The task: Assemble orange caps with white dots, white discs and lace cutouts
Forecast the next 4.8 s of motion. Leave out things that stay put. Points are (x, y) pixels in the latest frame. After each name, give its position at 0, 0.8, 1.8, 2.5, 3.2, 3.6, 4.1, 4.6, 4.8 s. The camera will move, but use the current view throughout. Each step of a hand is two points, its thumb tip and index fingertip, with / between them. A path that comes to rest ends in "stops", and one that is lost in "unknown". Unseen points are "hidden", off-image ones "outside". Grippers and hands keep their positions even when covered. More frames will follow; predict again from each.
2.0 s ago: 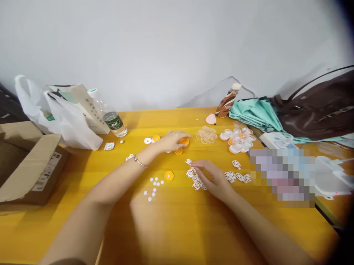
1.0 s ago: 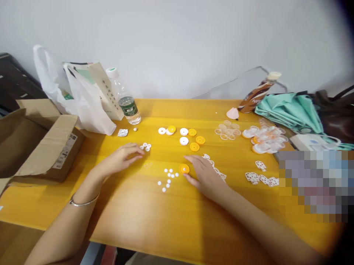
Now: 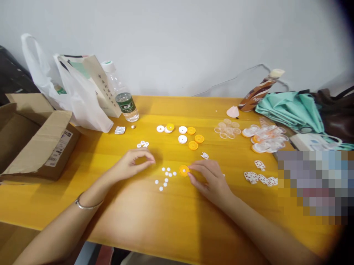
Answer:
left hand: (153, 162)/(154, 164) (184, 168)/(185, 171) (188, 173)/(187, 172) (179, 176)/(187, 171) (179, 178)/(187, 170) (180, 178)/(186, 172) (178, 179)/(185, 173) (165, 164)/(170, 163) (165, 169)/(166, 170)

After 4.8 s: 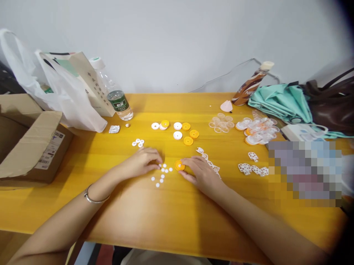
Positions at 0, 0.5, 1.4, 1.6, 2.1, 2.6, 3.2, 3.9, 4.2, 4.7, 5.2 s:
small white dot: (160, 166) (165, 165) (178, 169) (178, 169) (177, 169) (178, 170) hidden hidden hidden hidden hidden
left hand: (161, 165)/(162, 166) (165, 164)/(166, 163) (174, 171)/(174, 171) (173, 169)/(176, 169) (171, 170)/(171, 169) (169, 169)/(168, 168) (174, 174)/(173, 174) (172, 176)/(174, 176) (173, 177)/(174, 177) (172, 178)/(177, 175) (168, 164)/(173, 159)
right hand: (184, 169)/(181, 166) (183, 172)/(180, 167) (182, 173)/(180, 170) (182, 173)/(180, 170) (180, 174)/(179, 167) (182, 175)/(178, 164) (181, 174)/(177, 163) (181, 175)/(177, 164) (181, 175)/(177, 165) (182, 175)/(178, 168) (183, 167)/(185, 157)

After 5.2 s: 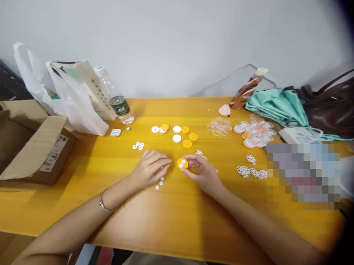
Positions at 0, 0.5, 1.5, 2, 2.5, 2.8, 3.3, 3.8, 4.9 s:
orange round cap: (183, 163) (184, 164) (184, 164) (182, 167) (182, 170) stops
large white disc: (177, 138) (178, 140) (173, 160) (176, 164) (179, 171) (178, 173) (177, 175) (178, 173) (178, 170)
left hand: (167, 167)/(172, 161) (179, 143)/(176, 141) (171, 166)/(174, 155) (175, 169)/(177, 159) (174, 174)/(186, 169) (173, 176)/(185, 171) (173, 178)/(183, 172) (173, 179)/(183, 170) (176, 176)/(180, 160)
right hand: (182, 169)/(183, 160) (184, 170)/(186, 159) (183, 171)/(187, 159) (183, 174)/(187, 159) (181, 176)/(185, 160) (180, 179)/(185, 161) (179, 181)/(185, 167) (181, 179)/(184, 165) (181, 179)/(186, 165)

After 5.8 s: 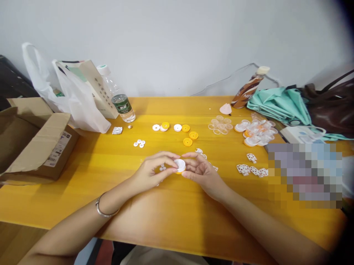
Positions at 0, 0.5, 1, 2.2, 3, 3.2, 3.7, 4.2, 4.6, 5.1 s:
large white disc: (180, 165) (176, 159) (178, 160) (179, 164) (179, 165) (179, 167) (181, 167) (182, 172) (182, 173) (181, 166)
left hand: (175, 170)/(179, 168) (172, 158)/(171, 160) (174, 161)/(173, 163) (174, 166)/(175, 167) (174, 168)/(176, 168) (174, 169)/(175, 169) (171, 173)/(181, 169) (172, 177)/(180, 170) (176, 178)/(179, 165) (179, 178)/(181, 153)
right hand: (184, 173)/(185, 157) (183, 172)/(187, 158) (182, 172)/(188, 158) (181, 172)/(189, 159) (181, 174)/(188, 160) (182, 175)/(187, 160) (184, 176)/(189, 163) (188, 182)/(194, 170) (191, 181)/(196, 169) (186, 167)/(190, 159)

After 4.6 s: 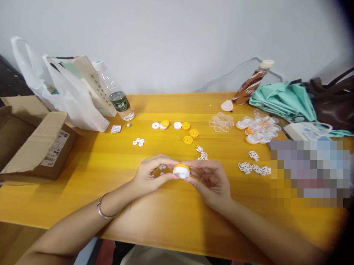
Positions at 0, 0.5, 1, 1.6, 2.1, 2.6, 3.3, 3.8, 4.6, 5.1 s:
large white disc: (181, 173) (181, 165) (179, 162) (178, 163) (178, 167) (178, 167) (178, 168) (178, 168) (180, 173) (177, 180)
left hand: (176, 177)/(178, 164) (179, 177)/(180, 152) (179, 168)/(179, 155) (178, 172)/(180, 156) (175, 174)/(180, 162) (178, 174)/(178, 163) (174, 173)/(180, 165) (175, 174)/(181, 165) (171, 175)/(180, 174) (174, 183)/(180, 176)
right hand: (191, 181)/(197, 169) (186, 166)/(190, 158) (183, 171)/(183, 159) (189, 165)/(181, 163) (186, 165)/(181, 165) (187, 165)/(182, 165) (185, 164)/(182, 164) (185, 164)/(180, 165) (186, 176)/(186, 170) (191, 162)/(184, 161)

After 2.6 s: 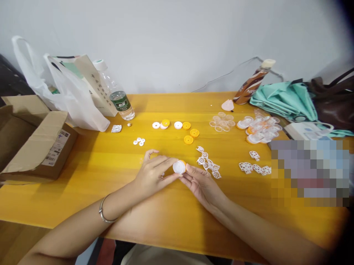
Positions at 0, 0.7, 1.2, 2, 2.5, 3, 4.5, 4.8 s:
orange round cap: (181, 164) (182, 164) (181, 165) (184, 169) (184, 163) (184, 164) (177, 177) (178, 176)
large white disc: (179, 167) (179, 167) (179, 168) (181, 173) (178, 179) (182, 197) stops
left hand: (179, 174)/(179, 163) (175, 172)/(181, 164) (176, 173)/(182, 165) (172, 175)/(181, 174) (176, 183)/(182, 176) (182, 205)/(186, 192) (171, 178)/(172, 175) (172, 178)/(171, 177)
right hand: (188, 165)/(183, 164) (186, 164)/(183, 164) (186, 164)/(181, 164) (187, 175)/(187, 169) (192, 161)/(185, 161) (191, 160)/(185, 161) (176, 179)/(170, 175) (175, 180)/(171, 175)

